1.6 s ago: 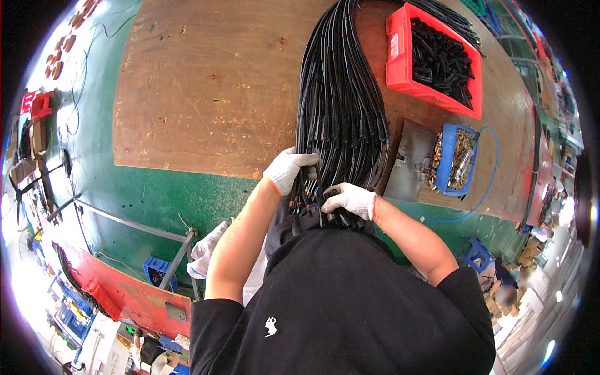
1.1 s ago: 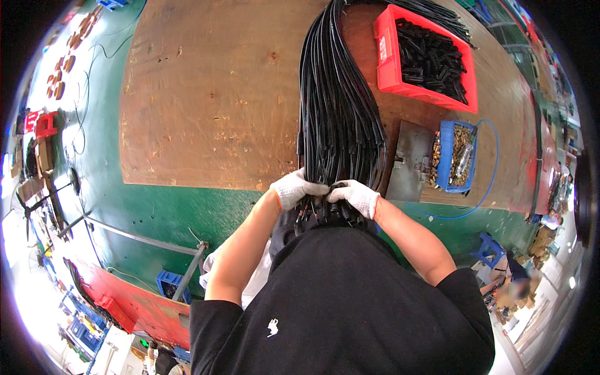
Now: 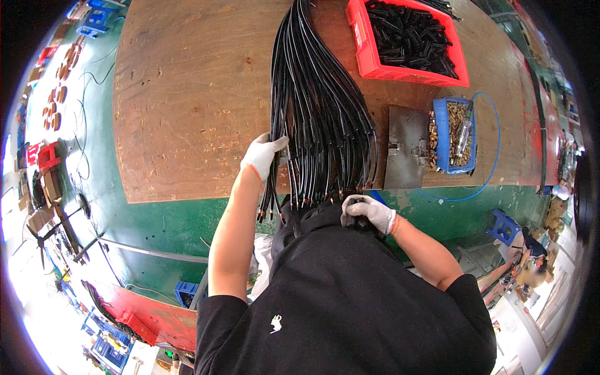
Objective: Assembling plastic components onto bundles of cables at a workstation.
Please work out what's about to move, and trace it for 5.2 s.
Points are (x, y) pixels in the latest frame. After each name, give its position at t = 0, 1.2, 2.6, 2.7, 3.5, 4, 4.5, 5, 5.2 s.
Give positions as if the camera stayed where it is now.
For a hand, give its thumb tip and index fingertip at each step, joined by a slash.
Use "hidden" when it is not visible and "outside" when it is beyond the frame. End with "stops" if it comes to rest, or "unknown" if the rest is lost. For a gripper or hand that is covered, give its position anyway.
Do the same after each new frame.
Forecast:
handful of black plastic sleeves: (356, 219) (319, 154) (368, 218) (364, 215) (318, 145) (329, 160) (350, 205) (355, 214) (356, 216)
left hand: (286, 139)/(283, 139) (298, 153)/(301, 151) (310, 152)/(309, 151) (313, 153)/(312, 152) (294, 150)/(297, 156) (298, 154)/(303, 153) (303, 148)/(305, 152) stops
right hand: (347, 208)/(342, 212) (302, 147)/(300, 146) (347, 220)/(347, 205) (343, 217)/(343, 205) (297, 132)/(299, 138) (311, 156)/(311, 152) (339, 213)/(338, 198) (343, 221)/(345, 206) (344, 221)/(344, 207)

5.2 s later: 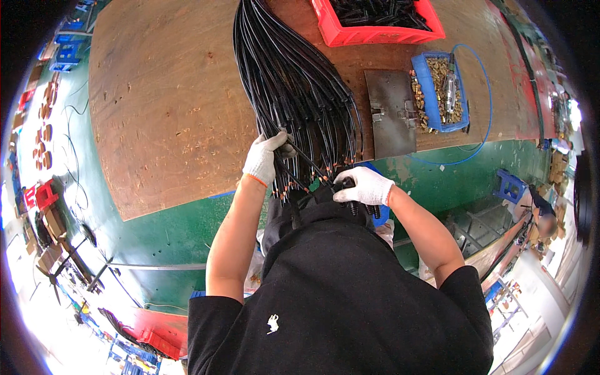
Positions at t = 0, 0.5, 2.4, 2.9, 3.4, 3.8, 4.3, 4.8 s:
handful of black plastic sleeves: (351, 191) (336, 182) (327, 161) (351, 172) (358, 177) (359, 177) (341, 171) (292, 121)
right hand: (337, 199)/(337, 184) (316, 182)/(316, 177) (316, 170)/(311, 162) (341, 186)/(338, 174) (346, 193)/(344, 179) (348, 194)/(345, 178) (330, 181)/(329, 171) (278, 125)/(283, 121)

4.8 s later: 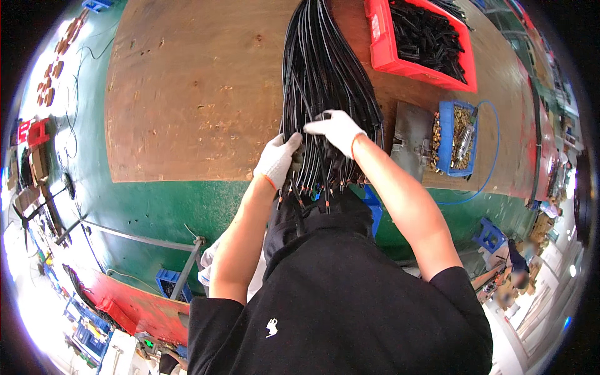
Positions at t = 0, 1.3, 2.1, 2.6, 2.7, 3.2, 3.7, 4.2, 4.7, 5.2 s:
bundle of black cables: (329, 94) (330, 95) (332, 104) (334, 99) (335, 99) (327, 94) (329, 106) (332, 105) (332, 101) (325, 94)
handful of black plastic sleeves: (321, 129) (317, 140) (354, 195) (338, 166) (333, 152) (323, 128) (335, 202) (339, 207) (329, 175) (309, 109)
left hand: (300, 134)/(301, 143) (305, 135)/(306, 140) (312, 132)/(312, 136) (319, 136)/(315, 139) (306, 133)/(307, 139) (295, 140)/(298, 141) (309, 137)/(308, 139) (308, 136)/(309, 138) (311, 139)/(310, 141) (283, 134)/(288, 142)
right hand: (307, 129)/(311, 126) (311, 152)/(311, 141) (345, 208)/(342, 191) (326, 170)/(325, 160) (319, 155)/(317, 150) (313, 138)/(318, 130) (334, 212)/(332, 193) (336, 219)/(336, 199) (318, 183)/(324, 167) (307, 95)/(308, 107)

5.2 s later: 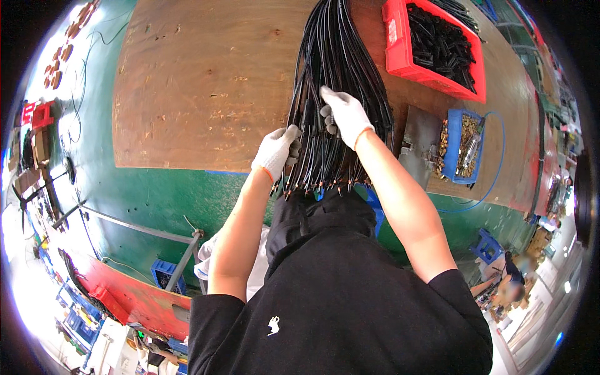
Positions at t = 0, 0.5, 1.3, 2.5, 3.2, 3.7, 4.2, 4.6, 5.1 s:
bundle of black cables: (340, 92) (339, 96) (353, 107) (350, 103) (338, 91) (350, 102) (360, 101) (348, 94) (347, 85)
handful of black plastic sleeves: (323, 105) (336, 128) (353, 188) (338, 160) (338, 131) (366, 176) (366, 183) (340, 161) hidden
left hand: (295, 128)/(299, 137) (293, 131)/(294, 137) (327, 136)/(327, 138) (336, 140)/(332, 141) (317, 137)/(322, 141) (314, 121)/(320, 124) (330, 121)/(334, 125) (338, 135)/(338, 138) (346, 164)/(350, 157)
right hand: (323, 91)/(322, 103) (342, 126)/(344, 129) (350, 192)/(349, 181) (335, 170)/(336, 159) (340, 115)/(335, 100) (364, 180)/(369, 138) (362, 188)/(366, 145) (338, 179)/(330, 147) (318, 123)/(332, 99)

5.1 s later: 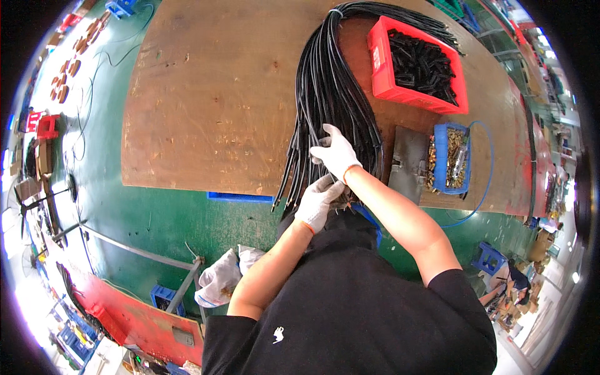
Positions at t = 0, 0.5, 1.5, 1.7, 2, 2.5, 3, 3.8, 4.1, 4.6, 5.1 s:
bundle of black cables: (335, 112) (406, 129) (406, 129) (354, 128) (345, 133) (347, 132) (368, 137) (351, 154) (350, 151) (350, 149) (342, 143)
left hand: (339, 183)/(342, 178) outside (289, 170)/(268, 168) (302, 172)/(266, 163) (319, 174)/(277, 161) (315, 193)/(282, 171) (307, 197)/(279, 178) (271, 164)/(260, 147) (268, 163)/(260, 147) (270, 165)/(260, 148) (267, 162)/(258, 146)
right hand: (312, 149)/(324, 128) (433, 54)/(432, 59) (385, 154)/(385, 149) (362, 163)/(367, 161) (348, 169)/(358, 166) (346, 187)/(358, 184) (349, 197)/(363, 195) (340, 185)/(346, 179) (339, 184)/(343, 177) (339, 183)/(344, 177) (336, 175)/(335, 169)

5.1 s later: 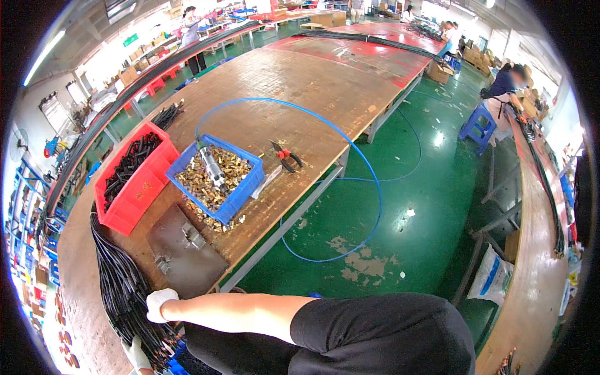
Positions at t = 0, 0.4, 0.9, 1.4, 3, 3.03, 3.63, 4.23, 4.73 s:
bundle of black cables: (123, 286) (122, 285) (125, 293) (127, 290) (128, 311) stops
left hand: (134, 337)/(126, 329) (141, 341)/(130, 333) (145, 336)/(131, 329) (147, 335)/(132, 331) (207, 332)/(216, 329) (207, 332)/(218, 329) (211, 344)/(210, 339) (192, 336)/(204, 340) (212, 355)/(209, 348)
right hand: (153, 312)/(160, 308) (159, 317)/(164, 315) (164, 313)/(175, 305) (169, 313)/(179, 299) (199, 323)/(190, 320) (201, 322)/(191, 320) (189, 322)/(178, 322) (193, 324)/(184, 323) (183, 325)/(174, 320)

